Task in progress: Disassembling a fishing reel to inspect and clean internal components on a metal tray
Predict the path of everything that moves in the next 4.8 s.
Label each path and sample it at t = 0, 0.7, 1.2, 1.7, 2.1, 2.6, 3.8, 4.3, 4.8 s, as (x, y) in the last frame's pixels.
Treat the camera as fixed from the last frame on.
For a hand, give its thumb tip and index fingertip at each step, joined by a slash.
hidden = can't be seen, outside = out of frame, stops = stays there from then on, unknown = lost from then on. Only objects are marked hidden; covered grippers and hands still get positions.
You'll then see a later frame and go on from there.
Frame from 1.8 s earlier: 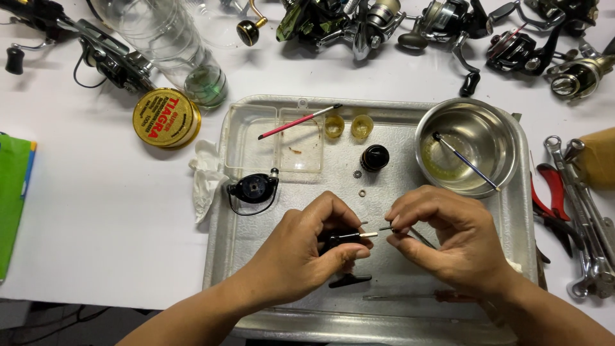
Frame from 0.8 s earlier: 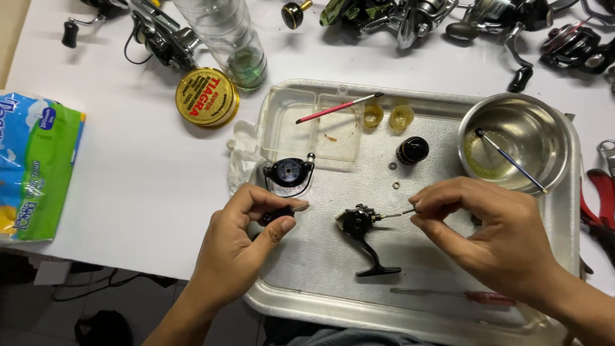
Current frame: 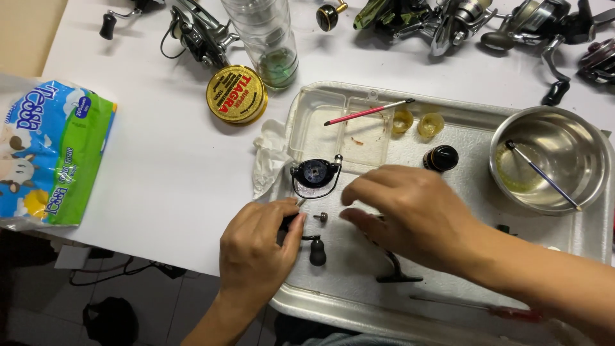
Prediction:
black fishing reel body: (386, 254) (390, 227) (393, 226) (451, 203) (443, 214) (429, 215) (423, 211) (412, 214) (418, 215)
black reel crank handle: (306, 238) (322, 250) stops
small black bushing: hidden (412, 223) (412, 221) (470, 203) (465, 217) (465, 222) (441, 190) stops
left hand: (301, 214)/(296, 208) (401, 244)/(390, 217) (408, 238)/(388, 217) (469, 226)/(454, 192) (462, 234)/(453, 201) (447, 233)/(437, 202) (436, 234)/(443, 207) (423, 239)/(431, 210) (434, 241)/(436, 213)
right hand: (345, 213)/(353, 203) (502, 201)/(513, 186) (498, 204)/(508, 194) (491, 216)/(500, 189) (472, 217)/(481, 210) (477, 215)/(485, 212) (473, 180)/(477, 195) (479, 178)/(482, 182) outside

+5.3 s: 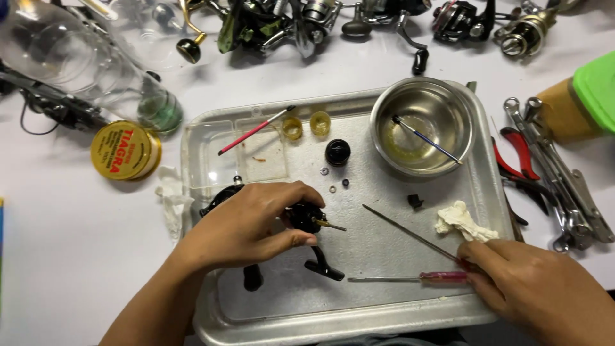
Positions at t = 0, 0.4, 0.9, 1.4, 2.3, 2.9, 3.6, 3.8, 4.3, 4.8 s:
black fishing reel body: (306, 218) (302, 215) (299, 216) (299, 216) (298, 217) (296, 214) (290, 207) (291, 210) (286, 200) (262, 185)
long red-handled screwdriver: (430, 244) (452, 226) (432, 219) (427, 227) (419, 224) (411, 215) (409, 218) (410, 217) (411, 196) (397, 180)
left hand: (317, 242)/(318, 210) (314, 242)/(316, 209) (313, 238)/(315, 207) (313, 240)/(315, 206) (316, 243)/(314, 205) (314, 239)/(311, 203) (301, 220)/(310, 196) (301, 224)/(311, 199) (300, 214)/(305, 183) (278, 201)/(279, 162)
right hand: (473, 280)/(468, 257) (495, 274)/(479, 249) (508, 237)/(486, 224) (488, 237)/(466, 232) (460, 236)/(443, 231) (453, 228)/(442, 207) (451, 232)/(429, 225) (467, 239)/(435, 212) (451, 202)/(447, 205) (438, 189)/(432, 188)

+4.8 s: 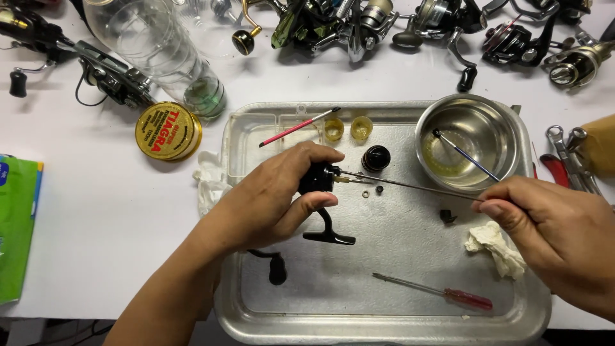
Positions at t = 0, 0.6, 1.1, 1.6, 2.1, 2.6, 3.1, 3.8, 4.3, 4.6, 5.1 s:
black fishing reel body: (318, 180) (326, 179) (330, 182) (333, 185) (333, 185) (334, 185) (335, 186) (332, 181) (328, 177) (333, 188) (332, 189)
long red-handled screwdriver: (442, 192) (445, 183) (448, 183) (452, 185) (451, 185) (452, 186) (451, 184) (445, 177) (449, 167) (458, 168) (459, 201)
left hand: (332, 198)/(337, 160) (337, 194)/(340, 163) (344, 199)/(345, 168) (346, 201)/(347, 170) (347, 201)/(348, 171) (347, 202)/(348, 172) (346, 201)/(349, 171) (346, 197)/(345, 164) (344, 191)/(340, 160) (348, 204)/(347, 173) (351, 208)/(344, 175)
right hand: (488, 205)/(478, 204) (482, 191)/(484, 185) (489, 191)/(487, 187) (485, 192)/(495, 186) (476, 196)/(504, 190) (475, 198)/(498, 187) (478, 195)/(485, 184) (458, 182)/(469, 174) (464, 170)/(475, 170) (484, 184)/(487, 175) (504, 215)/(496, 200)

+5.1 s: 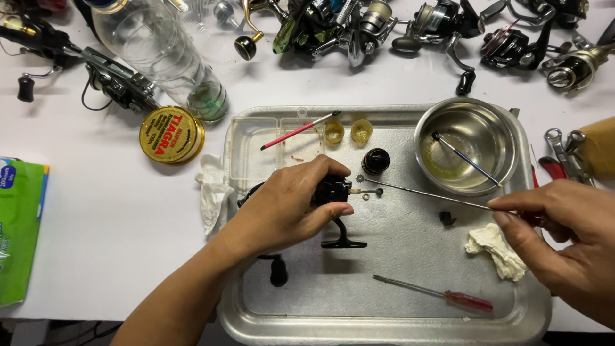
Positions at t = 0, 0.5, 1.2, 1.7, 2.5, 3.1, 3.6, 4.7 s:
black fishing reel body: (332, 190) (330, 189) (331, 187) (330, 185) (341, 198) (341, 200) (340, 206) (344, 208)
long red-handled screwdriver: (456, 202) (442, 211) (439, 215) (455, 197) (458, 222) (456, 222) (449, 228) (459, 223)
left hand: (349, 209)/(343, 177) (352, 207)/(338, 175) (353, 207)/(335, 174) (350, 207)/(341, 172) (356, 218)/(357, 185) (355, 221)/(356, 186) (353, 223)/(354, 195) (359, 229)/(356, 196)
right hand: (500, 216)/(492, 201) (462, 216)/(460, 212) (455, 219)/(456, 216) (493, 214)/(491, 200) (505, 236)/(494, 220) (500, 235)/(489, 222) (497, 251)/(472, 230) (497, 238)/(495, 224)

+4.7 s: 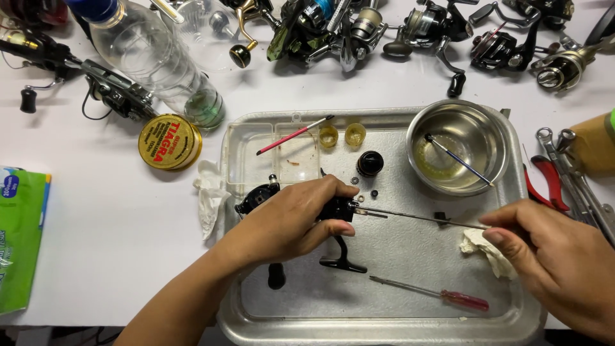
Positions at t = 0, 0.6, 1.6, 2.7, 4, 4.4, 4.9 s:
black fishing reel body: (337, 210) (341, 214) (339, 213) (337, 210) (324, 213) (322, 232) (318, 227)
long red-handled screwdriver: (452, 223) (452, 228) (453, 225) (443, 223) (428, 212) (418, 212) (421, 204)
tiny silver screw: hidden hidden hidden (356, 208) (350, 201) (349, 203) (341, 198)
left hand: (352, 230)/(348, 198) (355, 234)/(352, 202) (355, 233)/(349, 202) (351, 230)/(344, 199) (340, 231)/(333, 198) (337, 246)/(341, 202) (335, 246)/(331, 202)
right hand: (489, 237)/(487, 223) (494, 236)/(487, 237) (483, 237)/(492, 231) (468, 229)/(460, 226) (445, 212)/(448, 213) (433, 207)/(436, 210) (436, 200)/(440, 203)

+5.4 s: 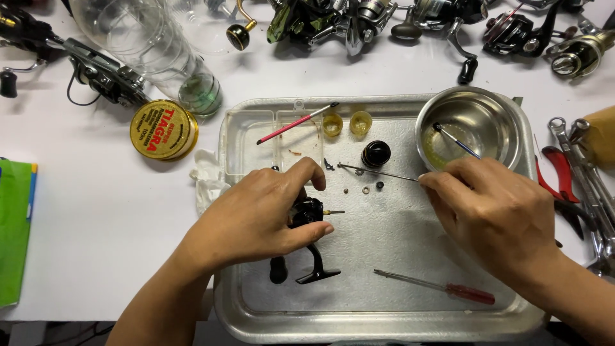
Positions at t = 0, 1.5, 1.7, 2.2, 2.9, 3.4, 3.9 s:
black fishing reel body: (307, 212) (309, 212) (309, 213) (317, 206) (335, 210) (338, 214) (337, 198)
long red-handled screwdriver: (409, 179) (409, 174) (412, 172) (439, 196) (429, 246) (427, 246) (439, 240)
left hand: (327, 231)/(316, 190) (329, 232)/(315, 194) (330, 232)/(315, 193) (335, 235)/(326, 190) (351, 237)/(348, 201) (355, 239)/(350, 204) (358, 218)/(346, 184)
right hand: (428, 174)/(429, 182) (427, 169)/(428, 177) (434, 172)/(431, 174) (459, 200)/(463, 201) (446, 255)/(446, 244) (437, 253)/(442, 245) (457, 256)/(450, 250)

